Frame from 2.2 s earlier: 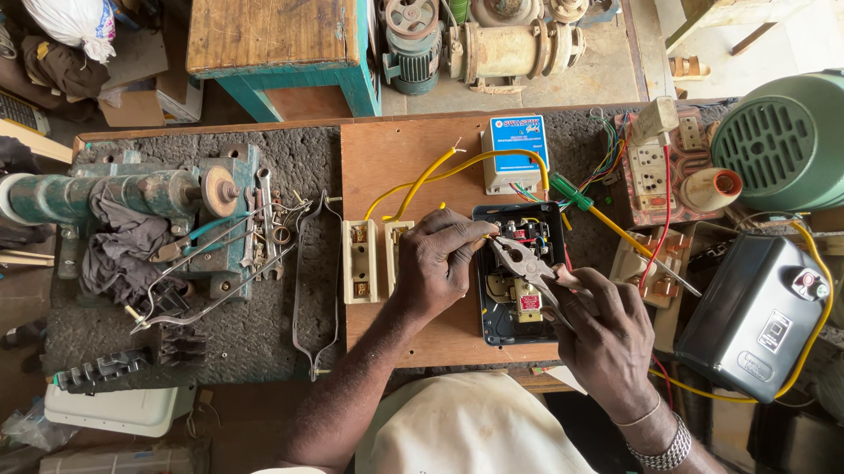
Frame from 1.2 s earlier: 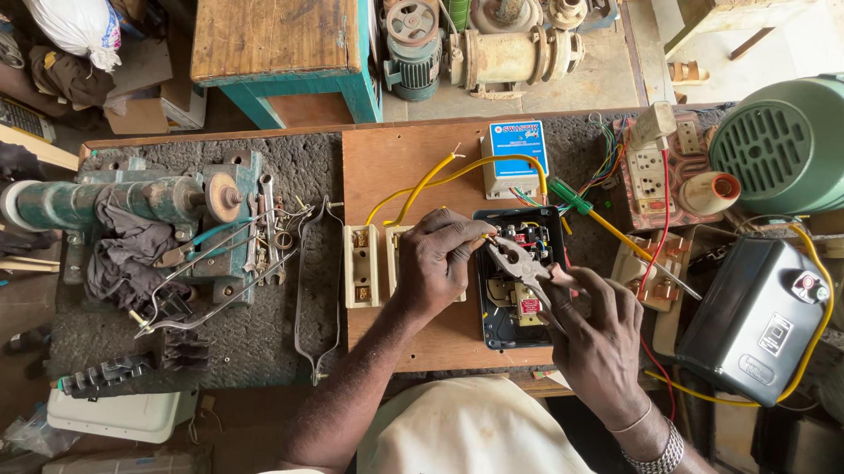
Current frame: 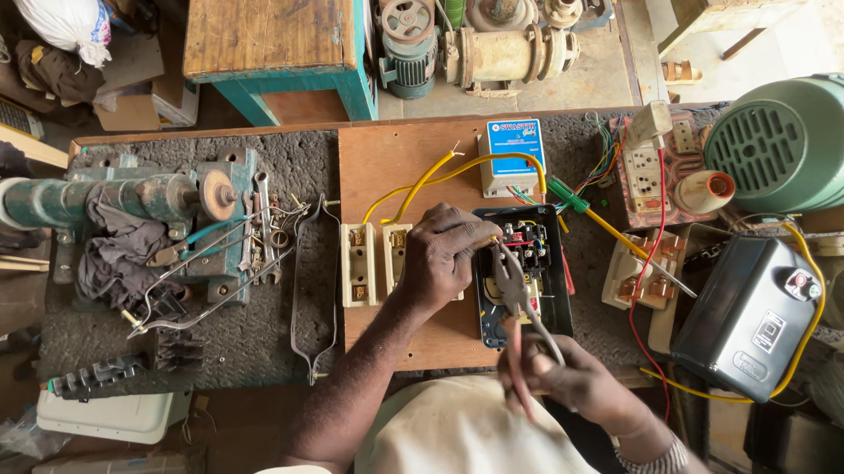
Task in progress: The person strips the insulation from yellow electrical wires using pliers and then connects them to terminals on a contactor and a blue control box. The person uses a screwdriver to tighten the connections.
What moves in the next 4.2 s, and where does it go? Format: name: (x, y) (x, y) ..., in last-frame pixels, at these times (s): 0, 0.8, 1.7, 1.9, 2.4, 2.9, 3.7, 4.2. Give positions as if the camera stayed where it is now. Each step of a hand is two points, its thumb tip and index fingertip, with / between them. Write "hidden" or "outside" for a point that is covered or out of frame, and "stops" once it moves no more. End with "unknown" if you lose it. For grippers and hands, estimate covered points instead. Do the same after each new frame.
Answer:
metal pliers with reddish handles: (518, 305) (529, 281) (529, 269) (527, 271) (515, 303) (542, 281) (534, 300) (535, 276)
shorter yellow wire: (491, 240) (480, 239) (476, 235) (477, 235) (482, 236) (469, 243) stops
left hand: (472, 235)/(494, 229) (476, 232)/(488, 227) (477, 227)/(483, 223) (476, 226)/(484, 223) (474, 227)/(486, 225) (479, 241)/(477, 240) stops
right hand: (532, 372)/(509, 346) (540, 324)/(541, 298) (541, 313)/(543, 277) (546, 315)/(541, 283) (530, 352)/(502, 339) (560, 321)/(556, 288) (565, 356)/(540, 341) (564, 323)/(553, 287)

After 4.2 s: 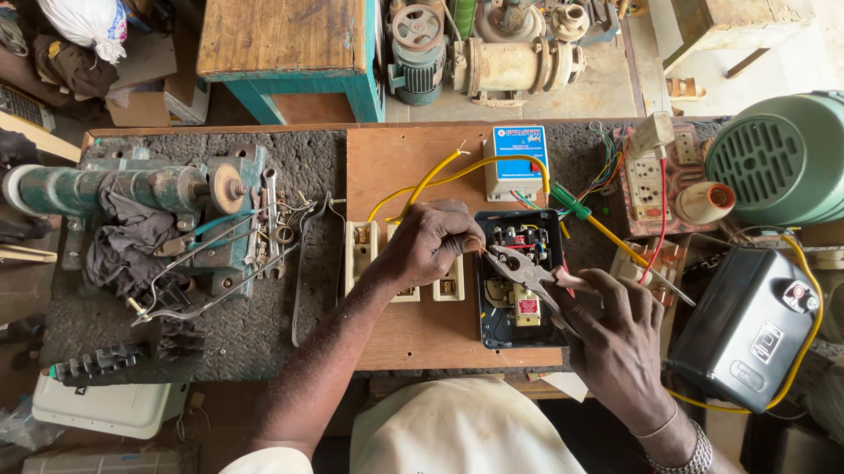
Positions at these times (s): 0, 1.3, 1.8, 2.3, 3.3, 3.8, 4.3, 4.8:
right hand: (565, 327)/(554, 291) (545, 328)/(542, 301) (556, 332)/(549, 292) (556, 315)/(554, 297) (572, 299)/(561, 272) (562, 308)/(558, 281) (561, 344)/(546, 313) (575, 308)/(562, 279)

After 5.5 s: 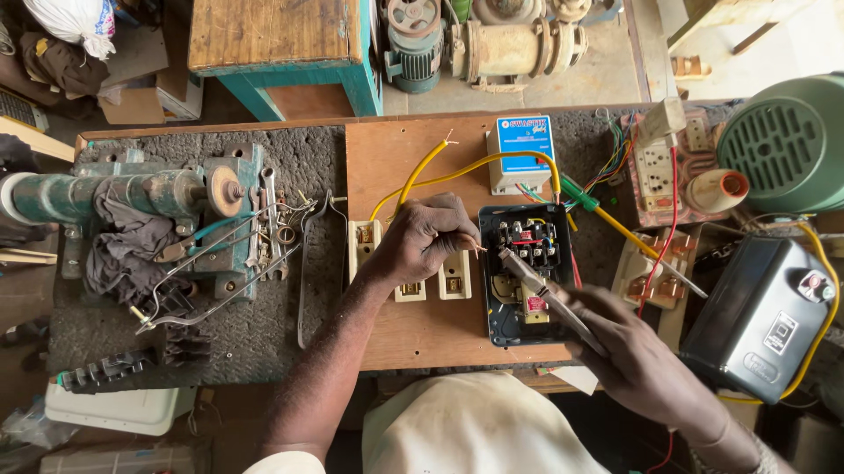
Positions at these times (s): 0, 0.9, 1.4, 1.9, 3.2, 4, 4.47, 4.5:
metal pliers with reddish handles: (543, 291) (545, 312) (547, 285) (535, 283) (586, 290) (539, 241) (252, 210) (520, 167)
shorter yellow wire: (470, 242) (484, 257) (484, 249) (477, 255) (507, 215) stops
longer yellow wire: (473, 165) (473, 165) (473, 165) (473, 165) (458, 159) (436, 235) (449, 182) (442, 184)
left hand: (480, 244)/(475, 241) (493, 260)/(490, 256) (482, 255)/(487, 247) (481, 257)/(482, 250) (541, 147)/(544, 164) (488, 289)/(485, 274) (505, 262)/(484, 226) (502, 266)/(477, 225)
right hand: (571, 352)/(549, 316) (576, 374)/(547, 358) (576, 327)/(568, 297) (578, 326)/(559, 298) (569, 343)/(555, 333) (517, 305)/(515, 289) (496, 248)/(481, 233) (495, 246)/(480, 231)

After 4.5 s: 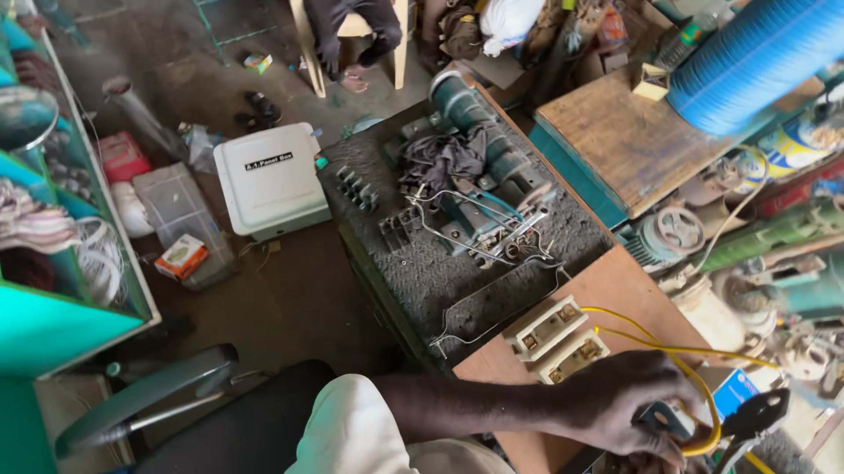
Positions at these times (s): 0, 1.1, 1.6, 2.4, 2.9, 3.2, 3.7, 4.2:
metal pliers with reddish handles: (745, 428) outside (712, 467) (709, 457) (705, 459) (713, 469) outside outside
longer yellow wire: (686, 369) (630, 379) (635, 374) (638, 368) (632, 361) (632, 359) (689, 339) (676, 339)
left hand: (669, 466)/(689, 422) (651, 462)/(657, 458) (655, 458)/(668, 451) (658, 453)/(667, 443) (652, 450)/(670, 442) (658, 446)/(670, 437) (703, 410)/(713, 408) (691, 407)/(713, 406)
right hand: (650, 443)/(648, 421) outside outside/(650, 465) (652, 469)/(652, 459) (658, 466)/(653, 463) (645, 464)/(641, 467) outside outside

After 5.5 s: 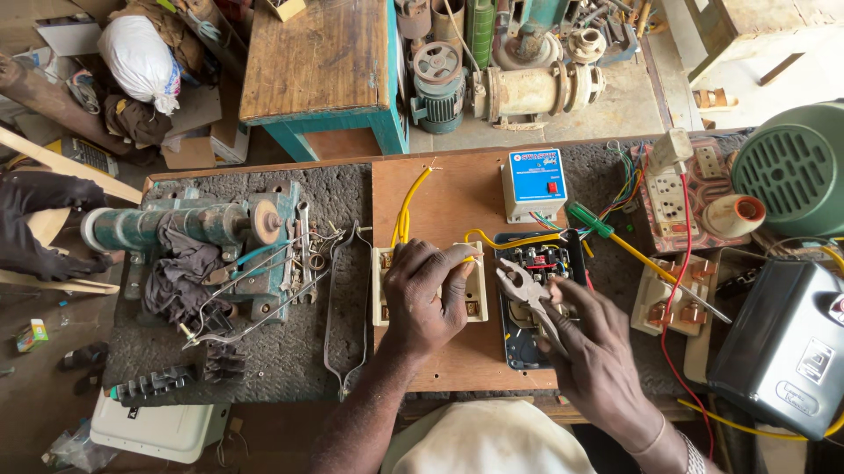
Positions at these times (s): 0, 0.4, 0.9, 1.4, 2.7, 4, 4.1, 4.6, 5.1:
metal pliers with reddish handles: (535, 299) (530, 286) (523, 306) (525, 288) (516, 285) (508, 315) (510, 302) (508, 275) (504, 307)
left hand: (467, 259)/(470, 249) (471, 257)/(474, 245) (471, 252)/(476, 245) (465, 255)/(468, 243) (458, 246)/(464, 240) (445, 244)/(452, 242) (436, 241)/(440, 237) (441, 241)/(445, 236) (443, 246)/(449, 242)
right hand: (544, 345)/(542, 303) (562, 326)/(549, 284) (538, 351)/(516, 337) (552, 333)/(543, 293) (547, 332)/(528, 295) (537, 369)/(511, 358) (522, 366)/(503, 326) (542, 320)/(524, 286) (529, 369)/(503, 346)

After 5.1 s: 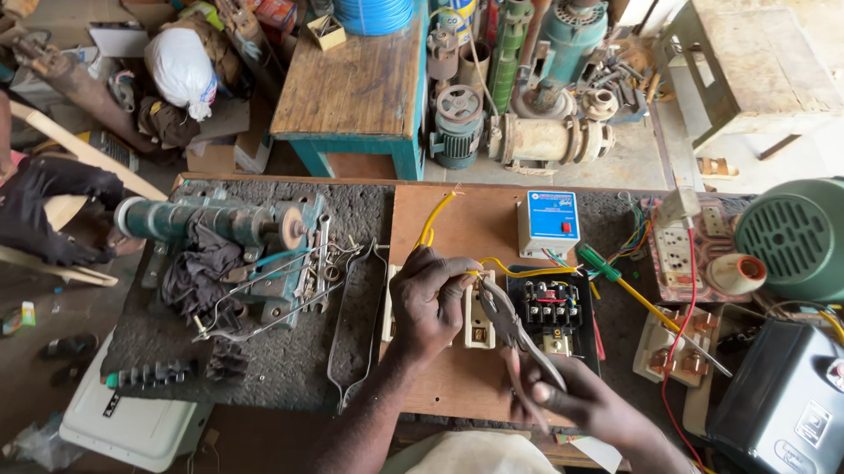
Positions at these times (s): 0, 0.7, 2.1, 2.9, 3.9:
metal pliers with reddish handles: (516, 336) (523, 310) (521, 308) (510, 337) (511, 316)
right hand: (535, 399)/(511, 375) (559, 364)/(543, 324) (552, 359)/(537, 320) (554, 369)/(526, 396) (538, 368)/(522, 326)

